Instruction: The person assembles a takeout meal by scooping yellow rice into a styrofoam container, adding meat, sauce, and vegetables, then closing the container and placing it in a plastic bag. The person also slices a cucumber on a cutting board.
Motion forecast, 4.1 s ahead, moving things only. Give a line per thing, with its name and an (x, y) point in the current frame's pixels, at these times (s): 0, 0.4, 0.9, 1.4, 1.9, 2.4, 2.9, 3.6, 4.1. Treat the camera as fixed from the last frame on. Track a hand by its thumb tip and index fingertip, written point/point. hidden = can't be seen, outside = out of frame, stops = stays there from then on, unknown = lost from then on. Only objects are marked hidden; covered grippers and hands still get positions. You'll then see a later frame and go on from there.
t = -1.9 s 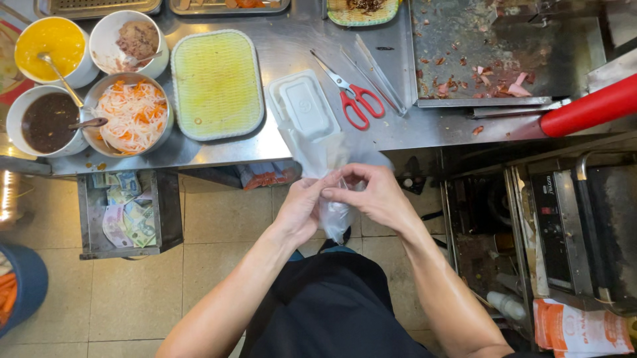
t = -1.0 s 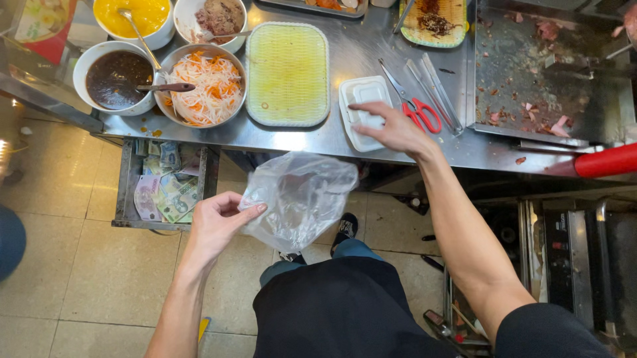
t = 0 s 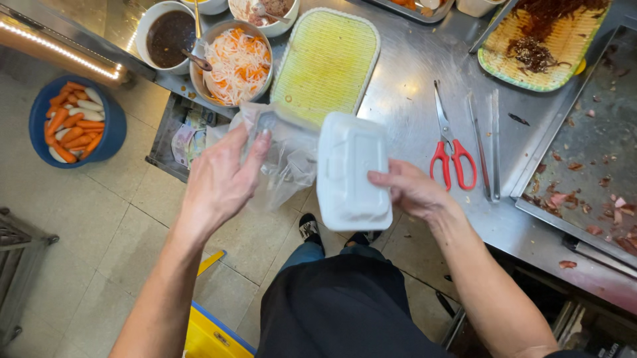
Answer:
clear plastic bag: (281, 156) (350, 122) (423, 139) (413, 158) (390, 118) (372, 113) (385, 107) hidden hidden
white styrofoam container: (354, 171) (356, 103) (421, 133) (391, 126) (391, 126) (391, 126) (383, 112) hidden hidden
white plastic spoon: hidden outside outside outside outside outside (386, 98) hidden hidden
left hand: (266, 139)/(260, 127) (343, 265)/(342, 206) (373, 170)/(384, 125) (424, 160)/(418, 138) (357, 134)/(352, 72) (351, 111)/(357, 111) (359, 71)/(374, 74) outside outside
right hand: (372, 173)/(361, 159) (376, 132)/(358, 121) (403, 138)/(408, 139) (450, 176)/(449, 159) (450, 43)/(455, 34) (403, 1)/outside (396, 116)/(396, 97) outside outside

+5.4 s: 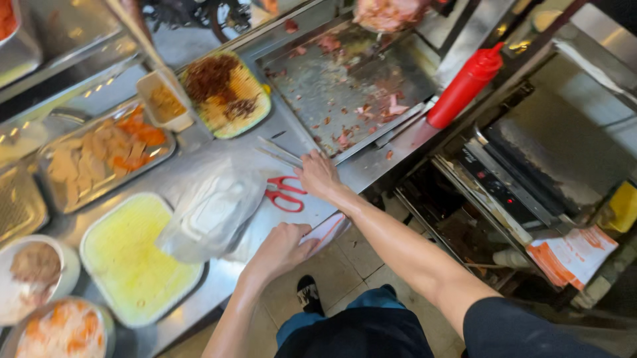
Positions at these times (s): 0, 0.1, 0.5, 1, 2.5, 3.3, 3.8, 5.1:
clear plastic bag: (214, 204) (214, 204) (214, 204) (214, 204) (214, 204) (214, 204) (214, 204) (201, 187)
orange and white paper sleeve: (326, 231) (350, 229) (475, 177) (523, 111) (502, 140) (340, 131) (290, 163) (158, 191)
metal tongs: (287, 154) (306, 147) (526, 158) (581, 157) (579, 241) (405, 193) (343, 121) (316, 128)
toasted baguette: hidden hidden hidden hidden (547, 185) (371, 183) (325, 210) hidden
sandwich press lid: (552, 149) (552, 149) (552, 149) (588, 96) (537, 137) stops
left hand: (316, 242)/(309, 241) (344, 237)/(341, 232) (475, 169)/(474, 163) (542, 93)/(532, 84) (525, 139)/(521, 137) (333, 137)/(333, 137) (286, 173)/(287, 168) (87, 235)/(75, 214)
right hand: (297, 170)/(306, 158) (328, 167)/(334, 155) (537, 186)/(524, 186) (582, 176)/(576, 175) (598, 269)/(587, 260) (432, 218)/(421, 201) (359, 138)/(363, 116) (154, 216)/(159, 209)

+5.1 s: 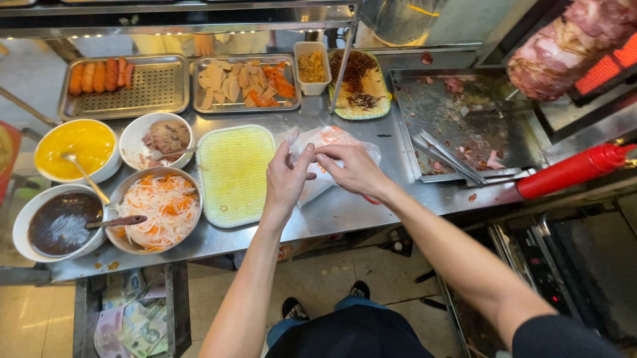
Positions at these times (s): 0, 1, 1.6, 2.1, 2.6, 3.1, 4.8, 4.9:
clear plastic bag: (330, 162) (411, 147) (442, 92) (411, 18) (393, 4) hidden hidden hidden
white styrofoam container: (318, 171) (384, 168) (409, 119) (399, 35) (388, 18) hidden hidden hidden
orange and white paper sleeve: (336, 144) (412, 163) (425, 114) (395, 36) (374, 11) hidden hidden hidden
left hand: (306, 146)/(291, 129) (427, 103)/(420, 95) (402, 98)/(397, 85) (348, 164)/(347, 161) (332, 172)/(334, 172) (288, 191)/(296, 191) unknown
right hand: (327, 160)/(323, 158) (432, 94)/(417, 57) (465, 29)/(457, 32) outside outside (372, 39)/(369, 39) outside outside

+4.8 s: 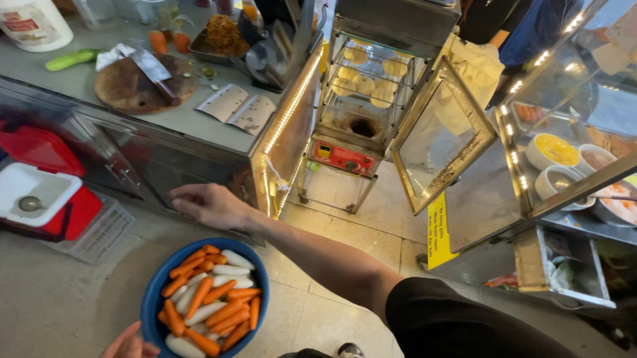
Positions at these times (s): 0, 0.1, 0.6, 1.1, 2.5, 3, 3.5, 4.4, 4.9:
large kitchen knife: (154, 75) (154, 75) (154, 75) (160, 62) (204, 83) (205, 100) (221, 95) (215, 85) (202, 87)
peeled cucumber: (72, 60) (72, 60) (72, 60) (72, 60) (200, 88) (187, 60) (203, 91) (192, 79) (173, 91)
right hand: (180, 207)/(173, 197) (181, 184)/(179, 177) (190, 93)/(198, 83) (185, 95)/(195, 88) (188, 114)/(200, 124) (200, 127)/(204, 140) (206, 125)/(217, 134) (200, 115)/(207, 125) (199, 114)/(210, 124)

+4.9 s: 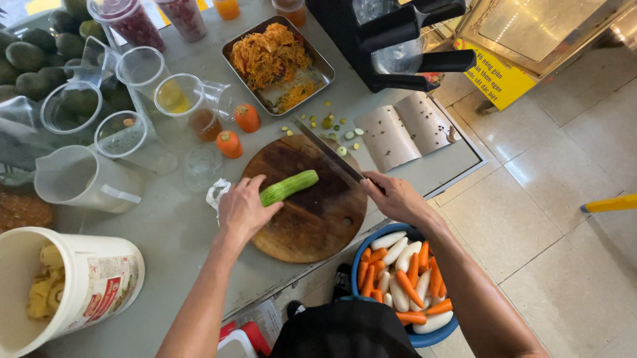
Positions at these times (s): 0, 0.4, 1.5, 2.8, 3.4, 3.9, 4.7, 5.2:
large kitchen knife: (330, 154) (353, 130) (389, 140) (392, 206) (395, 161) (374, 115) (380, 132) (370, 125)
peeled cucumber: (287, 188) (296, 172) (367, 145) (350, 152) (351, 169) (365, 141) (370, 142) (370, 143)
left hand: (280, 205)/(266, 179) (294, 179)/(282, 157) (366, 132)/(355, 130) (354, 127)/(340, 120) (356, 141)/(333, 109) (370, 138)/(348, 124) (372, 143)/(360, 132) (372, 144)/(361, 136)
right hand: (362, 178)/(360, 171) (381, 165)/(378, 159) (427, 200)/(418, 186) (431, 248)/(418, 248) (427, 194)/(418, 188) (407, 149)/(403, 144) (419, 154)/(415, 151) (415, 148)/(409, 147)

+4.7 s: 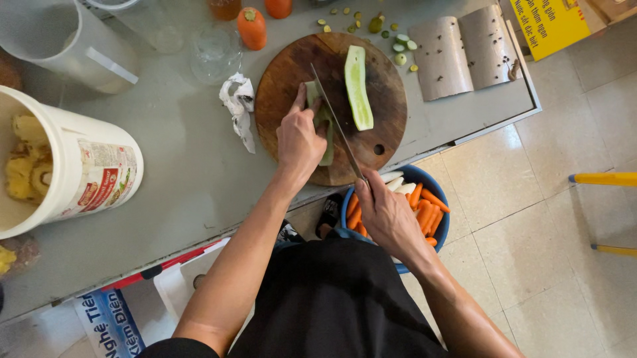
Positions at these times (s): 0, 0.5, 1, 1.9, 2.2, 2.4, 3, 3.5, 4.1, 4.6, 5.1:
large kitchen knife: (336, 123) (330, 108) (327, 108) (318, 117) (327, 134) (314, 111) (328, 126) (321, 116) (328, 110) (325, 120) (329, 102)
peeled cucumber: (321, 124) (321, 126) (319, 131) (311, 133) (313, 135) (313, 133) (320, 132) (320, 131) (317, 123) (315, 118) (326, 118)
left hand: (325, 125)/(320, 104) (324, 126)/(319, 108) (319, 135)/(317, 115) (309, 136)/(307, 116) (309, 138)/(307, 117) (311, 139)/(310, 118) (318, 134)/(315, 115) (320, 131)/(314, 114) (314, 128)/(313, 110) (316, 126)/(314, 111) (321, 126)/(319, 107)
right hand: (357, 177)/(358, 165) (357, 168)/(355, 158) (355, 165)/(353, 156) (349, 171)/(348, 163) (350, 175)/(350, 174) (345, 162)/(346, 159) (352, 171)/(352, 169) (352, 171)/(352, 165) (352, 167)/(352, 160) (349, 174)/(351, 176) (346, 160)/(350, 160)

